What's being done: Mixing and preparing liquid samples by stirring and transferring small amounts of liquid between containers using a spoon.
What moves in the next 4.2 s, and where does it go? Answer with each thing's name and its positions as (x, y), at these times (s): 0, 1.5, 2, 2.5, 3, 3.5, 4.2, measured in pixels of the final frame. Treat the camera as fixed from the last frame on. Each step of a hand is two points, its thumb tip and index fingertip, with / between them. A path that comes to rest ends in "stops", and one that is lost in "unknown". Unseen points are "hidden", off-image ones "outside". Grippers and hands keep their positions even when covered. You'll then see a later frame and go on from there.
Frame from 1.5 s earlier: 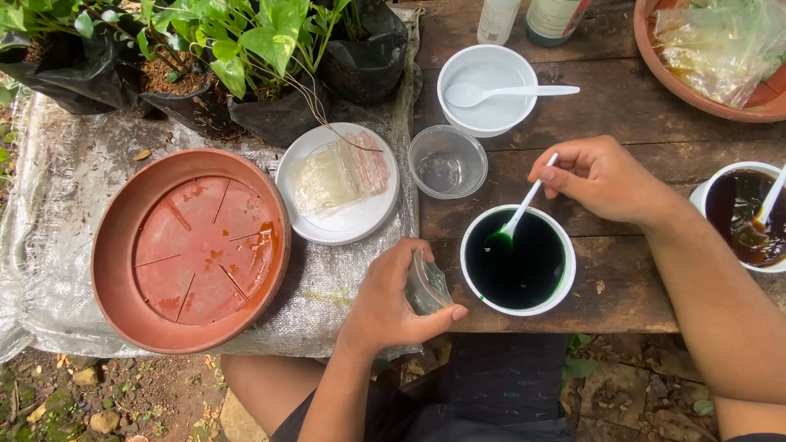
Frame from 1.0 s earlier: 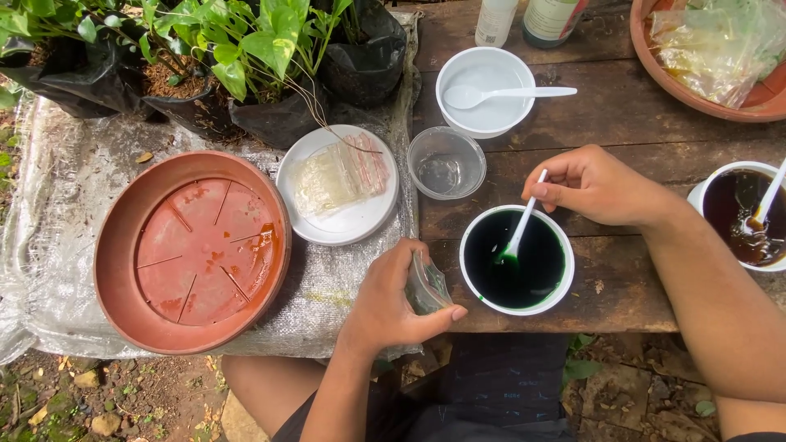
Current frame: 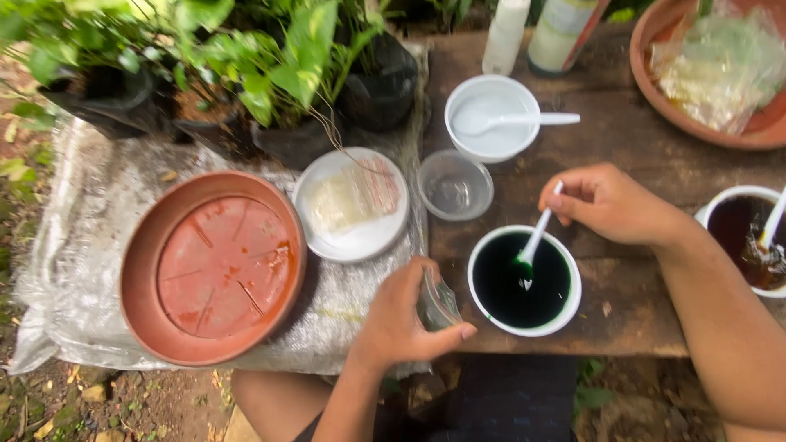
white plastic spoon, green-stained: (540, 227) (531, 229) (527, 231) (527, 237) (532, 245) (544, 239) (535, 243)
right hand: (544, 201)/(541, 215) (540, 201)/(532, 212) (533, 203)/(531, 221) (533, 208)/(526, 219) (536, 219)/(530, 228) (547, 214)/(543, 223) (536, 219)/(535, 231)

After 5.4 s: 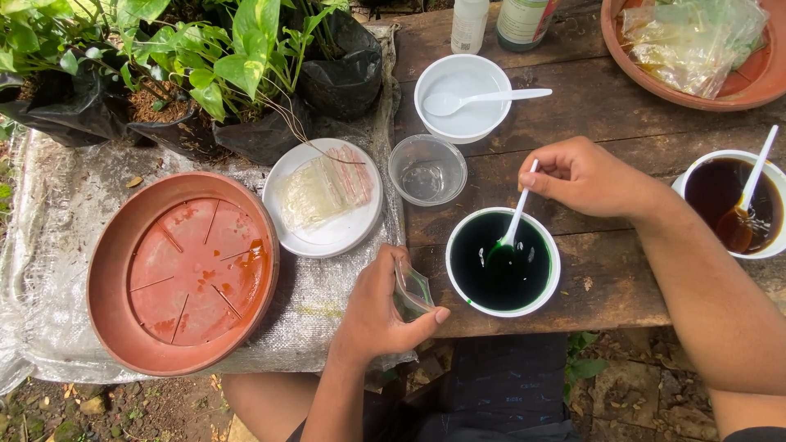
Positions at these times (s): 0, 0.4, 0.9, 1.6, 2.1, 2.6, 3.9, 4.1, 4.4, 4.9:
white plastic spoon, green-stained: (518, 211) (501, 212) (503, 219) (498, 219) (506, 226) (514, 217) (514, 227) (505, 211) (523, 217) (526, 209)
right hand: (519, 183)/(519, 195) (509, 177)/(508, 196) (505, 184)/(508, 203) (500, 189)/(504, 205) (501, 200)/(506, 214) (514, 192)/(517, 205) (514, 203)/(515, 214) (512, 184)/(517, 200) (520, 190)/(527, 208) (524, 181)/(536, 201)

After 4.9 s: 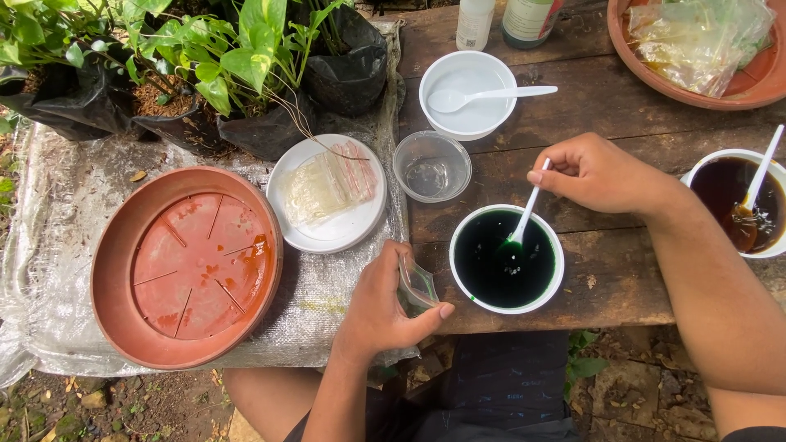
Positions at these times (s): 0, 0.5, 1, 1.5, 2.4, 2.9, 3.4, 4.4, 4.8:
white bowl of green liquid: (506, 259) (506, 259) (506, 259) (506, 259) (506, 259) (506, 259) (506, 263) (522, 228) (538, 204)
white bowl of brown liquid: (737, 203) (737, 203) (737, 203) (737, 203) (737, 203) (737, 203) (737, 203) (720, 210) (698, 232)
white plastic spoon, green-stained: (529, 206) (509, 216) stops
small clear zip bag: (416, 286) (416, 286) (417, 280) (417, 280) (504, 197) (737, 5) (745, 15) stops
left hand: (449, 305)/(409, 275) (449, 305)/(408, 276) (449, 305)/(412, 269) (449, 305)/(414, 270) (515, 323)/(435, 219) (488, 316)/(434, 239) (528, 323)/(465, 225) (530, 279)/(500, 189) (543, 255)/(520, 162)
right hand: (528, 178)/(539, 199) (521, 186)/(513, 170) (505, 332)/(466, 213) (510, 299)/(493, 184) (524, 203)/(527, 124) outside (728, 130)/outside (765, 171)/(742, 165) (731, 196)/(712, 187)

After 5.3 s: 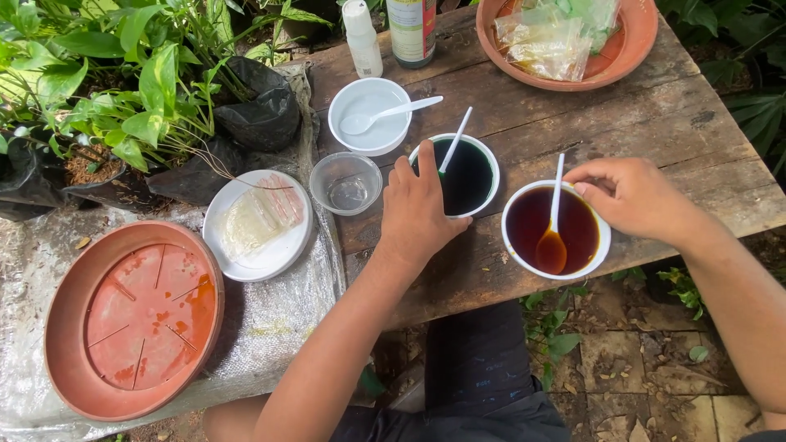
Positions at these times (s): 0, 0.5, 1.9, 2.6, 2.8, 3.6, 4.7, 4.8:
white bowl of brown liquid: (556, 230) (526, 255) (441, 279) (422, 278) stops
small clear zip bag: hidden hidden hidden (272, 208) (275, 207) (231, 248) (334, 298) (339, 294)
left hand: (468, 222)/(428, 146) (468, 220)/(429, 139) (267, 281)/(254, 277) (285, 245)/(245, 194) (285, 237)/(255, 192) (279, 271)/(237, 246) (371, 324)/(334, 273) (375, 319)/(340, 271)
right hand: (576, 189)/(562, 190) (545, 213)/(529, 213) (468, 241)/(459, 237) (453, 240)/(445, 229) (453, 246)/(443, 230) (470, 226)/(464, 206) (383, 249)/(377, 236) (371, 264)/(367, 251)

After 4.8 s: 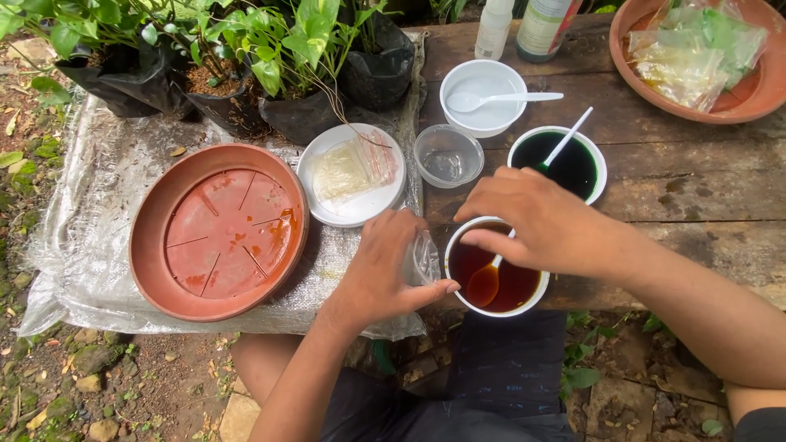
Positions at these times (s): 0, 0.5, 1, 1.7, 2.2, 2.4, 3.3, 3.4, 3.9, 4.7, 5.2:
white plastic spoon, brown-stained: (501, 254) (501, 254) (501, 254) (501, 254) (506, 247) (509, 249) (505, 221) (507, 211) (520, 207) (509, 207) (512, 204)
small clear zip bag: (424, 258) (427, 253) (424, 253) (419, 255) (401, 256) (402, 254) (420, 249) (419, 249) (423, 253) stops
left hand: (456, 290)/(428, 237) (458, 272)/(428, 232) (457, 279)/(423, 237) (445, 277)/(420, 243) (436, 282)/(401, 227) (438, 284)/(401, 229) (454, 270)/(419, 227) (455, 271)/(418, 226) (459, 271)/(424, 230) (455, 278)/(426, 232) (456, 278)/(426, 232)
right hand: (468, 236)/(463, 223) (427, 248)/(431, 250) (421, 253)/(438, 261) (415, 252)/(428, 243) (532, 226)/(510, 227) (529, 232)/(507, 228) (512, 213)/(502, 211) (514, 204)/(502, 211) (530, 199)/(514, 211) (527, 196)/(512, 203) (533, 185)/(514, 201)

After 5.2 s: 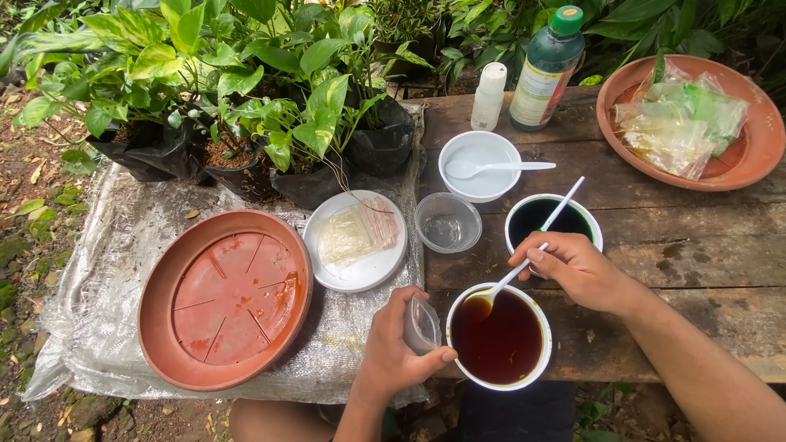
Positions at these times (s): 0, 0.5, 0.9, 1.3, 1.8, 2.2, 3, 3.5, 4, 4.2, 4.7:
white plastic spoon, brown-stained: (507, 279) (511, 279) (525, 279) (523, 290) (520, 299) (521, 291) (519, 289) (514, 293) (517, 305) (511, 292) (515, 305)
right hand: (530, 253)/(512, 267) (536, 246)/(521, 264) (540, 242)/(531, 266) (522, 267)/(517, 272) (521, 283)/(514, 286) (526, 272)/(518, 276) (525, 272)/(524, 278) (522, 283)/(514, 283) (525, 295)/(517, 294) (522, 284)/(514, 281) (522, 297)/(516, 296)

